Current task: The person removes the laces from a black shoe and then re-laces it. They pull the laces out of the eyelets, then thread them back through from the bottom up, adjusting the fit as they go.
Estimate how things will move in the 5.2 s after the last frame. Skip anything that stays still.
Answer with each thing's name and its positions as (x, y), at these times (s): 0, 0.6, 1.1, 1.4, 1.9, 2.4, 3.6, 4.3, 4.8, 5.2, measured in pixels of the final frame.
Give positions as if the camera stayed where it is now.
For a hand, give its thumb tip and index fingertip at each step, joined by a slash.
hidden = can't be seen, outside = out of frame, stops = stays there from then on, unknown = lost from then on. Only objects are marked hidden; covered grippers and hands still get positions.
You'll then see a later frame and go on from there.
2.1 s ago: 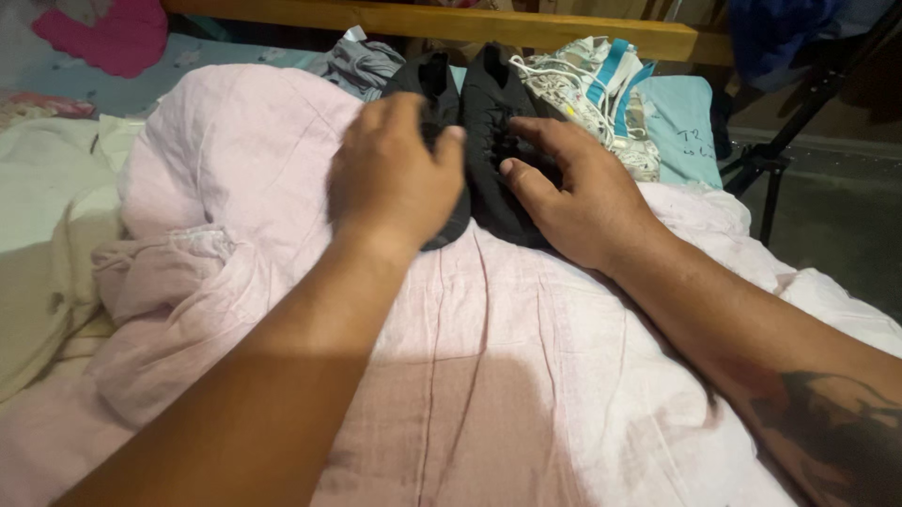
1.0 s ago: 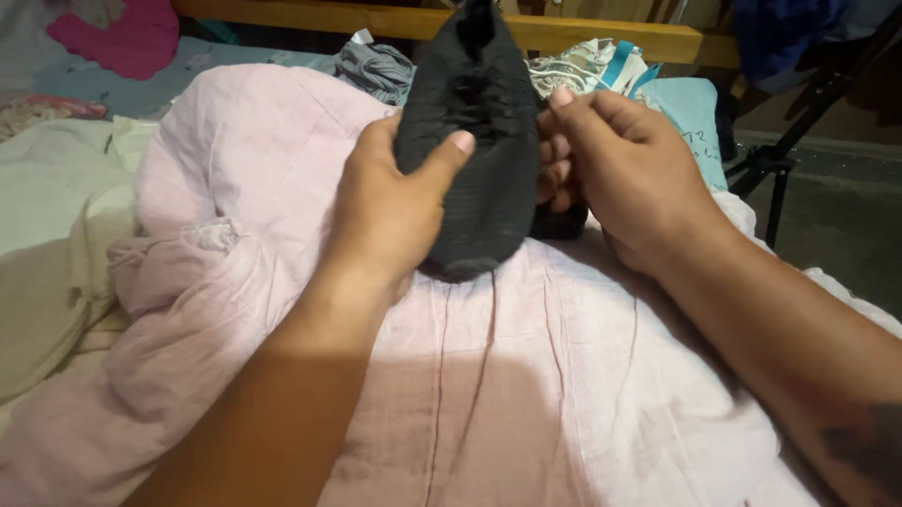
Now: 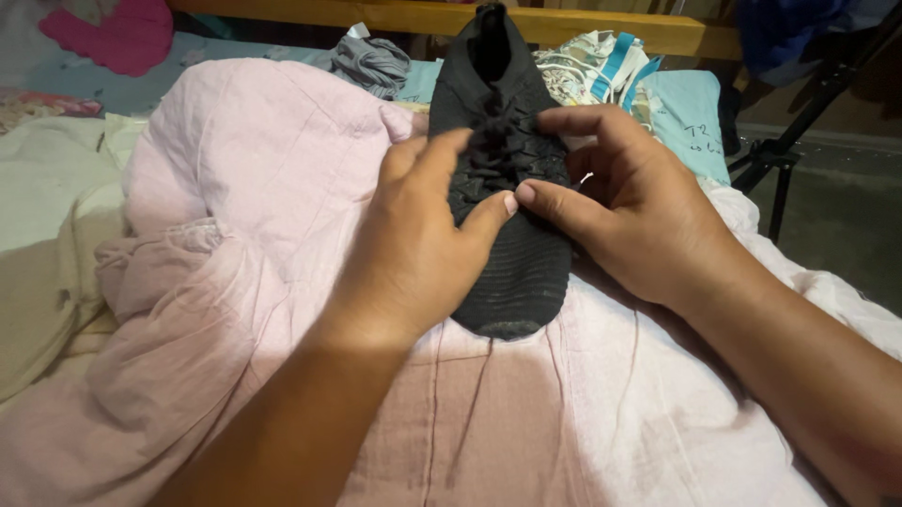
black knit shoe: (500, 176) (508, 187) (505, 204) (512, 205) (513, 157) (516, 159) (456, 121) (516, 231) (507, 218) (509, 216)
black shoelace: (499, 144) (499, 144) (499, 144) (499, 144) (499, 144) (499, 144) hidden (497, 149) (502, 162) (503, 168)
left hand: (507, 199)/(460, 135) (493, 208)/(472, 178) (488, 227)/(467, 186) (500, 237)/(482, 186) (538, 259)/(517, 206) (517, 257)/(512, 194) (582, 261)/(570, 203) (511, 191)/(487, 132) (496, 188)/(451, 129) (492, 179)/(474, 152)
right hand: (526, 194)/(536, 122) (549, 205)/(543, 168) (591, 211)/(559, 205) (620, 212)/(565, 211) (699, 33)/(502, 109) outside outside (513, 149)/(506, 130) (505, 187)/(507, 135) (515, 192)/(519, 149)

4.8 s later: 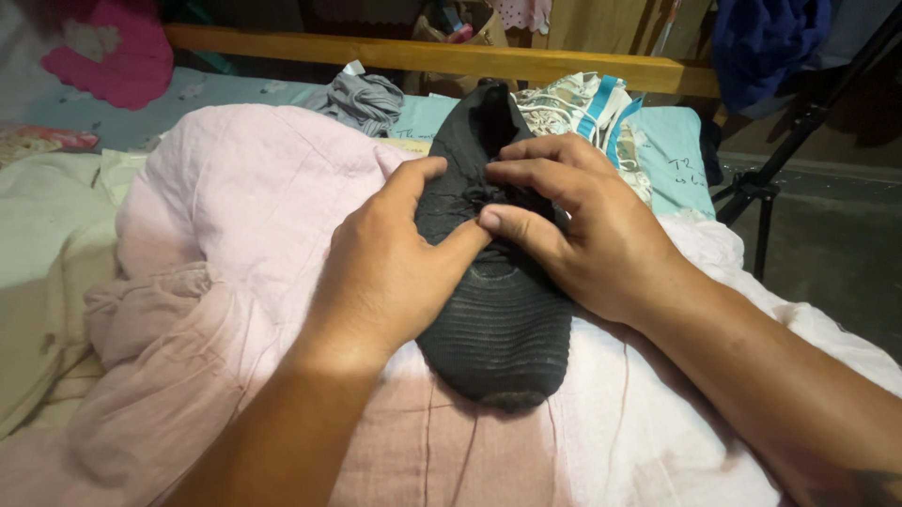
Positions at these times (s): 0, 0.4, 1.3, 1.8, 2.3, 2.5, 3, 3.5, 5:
black knit shoe: (493, 253) (495, 251) (508, 259) (510, 259) (509, 261) (504, 257) (508, 262) (509, 270) (507, 259)
black shoelace: (486, 200) (488, 205) (507, 183) (509, 195) (499, 180) (494, 174) (501, 189) stops
left hand: (482, 225)/(438, 168) (477, 216)/(460, 190) (488, 197)/(478, 166) (499, 176)/(476, 144) (485, 168)/(472, 158) (478, 161)/(466, 158) (491, 188)/(470, 181) (485, 194)/(468, 193) (487, 186)/(474, 177)
right hand: (490, 224)/(491, 174) (500, 229)/(503, 187) (528, 189)/(525, 179) (520, 185)/(524, 180) (504, 198)/(514, 172) (500, 181)/(502, 157) (512, 194)/(509, 177) (499, 217)/(513, 193) (529, 180)/(549, 160)

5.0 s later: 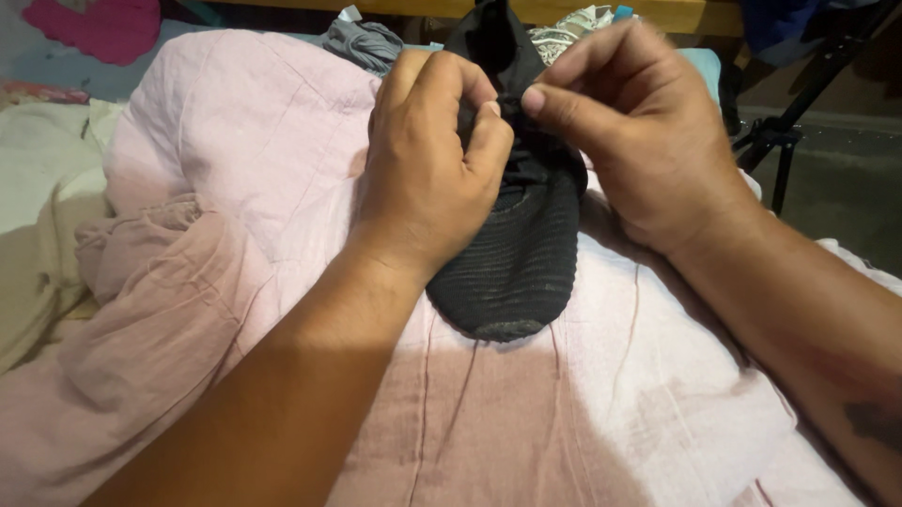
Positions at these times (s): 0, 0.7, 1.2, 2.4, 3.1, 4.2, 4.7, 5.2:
black knit shoe: (516, 190) (515, 189) (515, 186) (526, 269) (576, 318) (566, 314) (571, 312) (569, 305)
black shoelace: (512, 115) (516, 114) (515, 117) (542, 78) (523, 168) (509, 163) (502, 160) (478, 158)
left hand: (494, 109)/(481, 99) (491, 109)/(478, 98) (500, 111)/(487, 102) (526, 34)/(526, 40) (511, 174)/(491, 167) (487, 161)/(502, 135) (488, 157)/(476, 147) (462, 154)/(457, 145)
right hand: (540, 101)/(562, 78) (556, 90)/(554, 73) (533, 101)/(528, 83) (556, 32)/(540, 46) (525, 179)/(543, 144) (534, 158)/(544, 111) (519, 159)/(510, 147) (500, 146)/(495, 146)

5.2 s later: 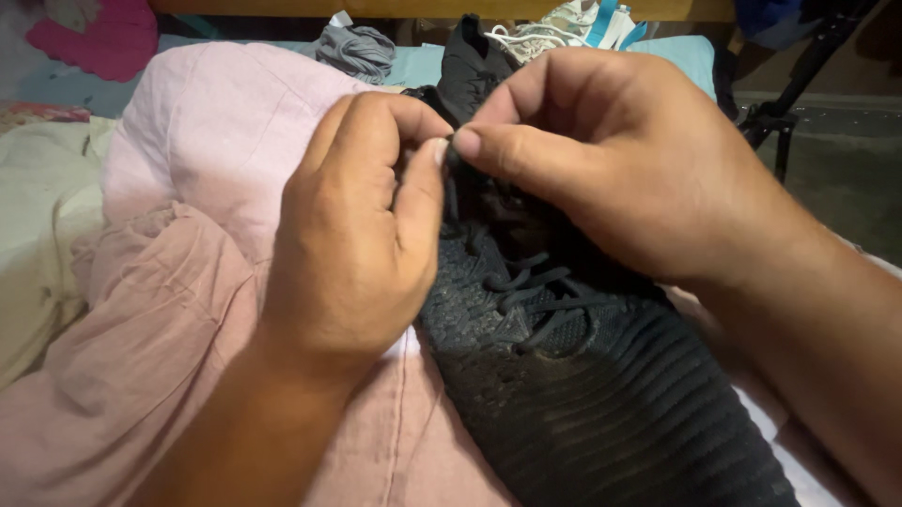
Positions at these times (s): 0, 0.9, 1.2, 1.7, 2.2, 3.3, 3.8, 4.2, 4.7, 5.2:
black shoelace: (454, 158) (449, 149) (443, 149) (459, 170) (456, 161) (475, 176) (483, 160) (478, 158) (482, 157) (527, 184)
left hand: (436, 154)/(430, 145) (431, 143)/(415, 135) (429, 140)/(414, 138) (443, 165)/(435, 157) (445, 158)/(433, 154) (450, 163)/(444, 151) (447, 165)/(439, 160) (437, 160)/(433, 161) (433, 164)/(429, 161) (550, 245)/(497, 141)
right hand: (477, 145)/(474, 145) (467, 166)/(479, 166) (469, 162)/(469, 162) (479, 174)/(476, 172) (473, 174)/(466, 167) (507, 167)/(518, 169) (549, 109)/(540, 129) (552, 110)/(539, 136) (563, 97)/(567, 128) (537, 104)/(494, 130)

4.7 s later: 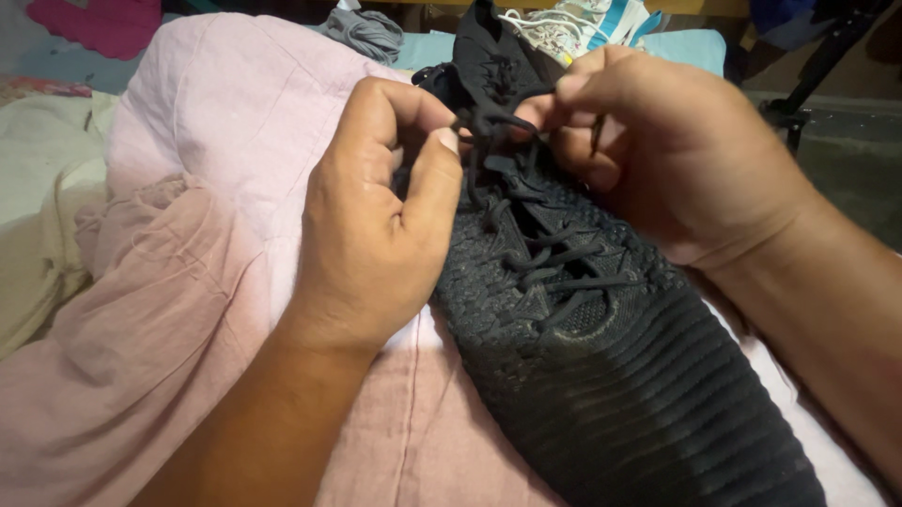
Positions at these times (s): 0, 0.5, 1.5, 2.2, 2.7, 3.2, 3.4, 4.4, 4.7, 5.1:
black shoelace: (493, 138) (538, 166) (514, 156) (506, 114) (507, 118) (515, 105) (515, 104) (505, 113) (495, 116) (498, 174)
left hand: (444, 144)/(440, 141) (561, 227)/(509, 121) (495, 184)/(479, 188) (476, 132)/(480, 102) (463, 128)/(497, 115) (439, 111)/(445, 124) (406, 105)/(416, 114) (474, 137)/(456, 139) (431, 141)/(416, 150) (393, 152)/(392, 129)
right hand: (577, 78)/(581, 109) (551, 84)/(505, 111) (536, 127)/(513, 119) (554, 95)/(507, 108) (541, 115)/(523, 116) (563, 97)/(548, 98) (565, 92)/(549, 95) (555, 84)/(546, 109) (568, 85)/(549, 99) (546, 96)/(538, 106)

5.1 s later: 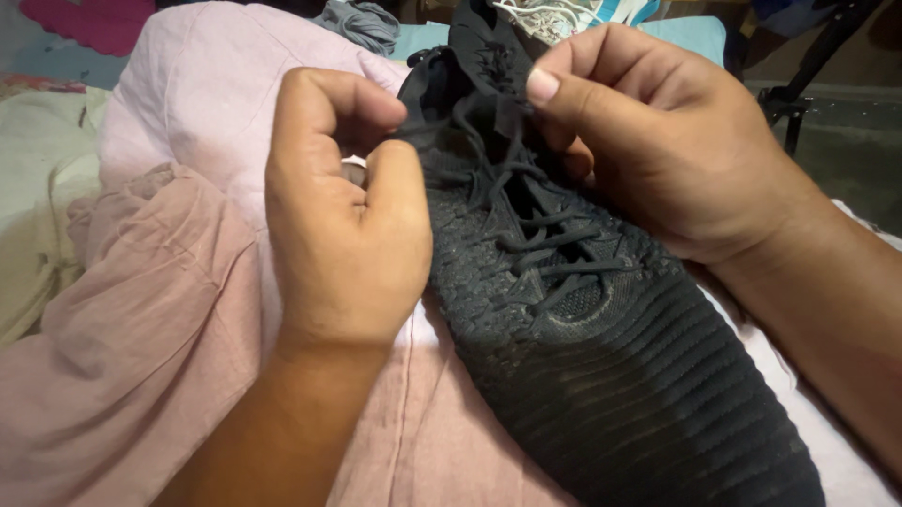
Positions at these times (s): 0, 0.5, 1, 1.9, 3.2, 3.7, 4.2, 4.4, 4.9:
black knit shoe: (567, 282) (563, 281) (565, 283) (566, 283) (510, 246) (506, 245) (510, 244) stops
black shoelace: (496, 162) (494, 164) (505, 166) (543, 240) (507, 193) (500, 185) (497, 169) (498, 161) (499, 147)
left hand: (388, 141)/(387, 116) (341, 147)/(328, 113) (377, 155)/(393, 111) (520, 204)/(463, 155) (482, 155)/(498, 111) (475, 162)/(494, 110) (485, 154)/(484, 120) (482, 152)/(469, 126) (483, 155)/(465, 137)
right hand: (544, 83)/(536, 94) (541, 117)/(526, 102) (577, 59)/(557, 101) (561, 71)/(578, 53) (496, 154)/(547, 103) (492, 152)/(543, 114) (502, 164)/(506, 81) (504, 168)/(467, 70) (509, 164)/(520, 131)

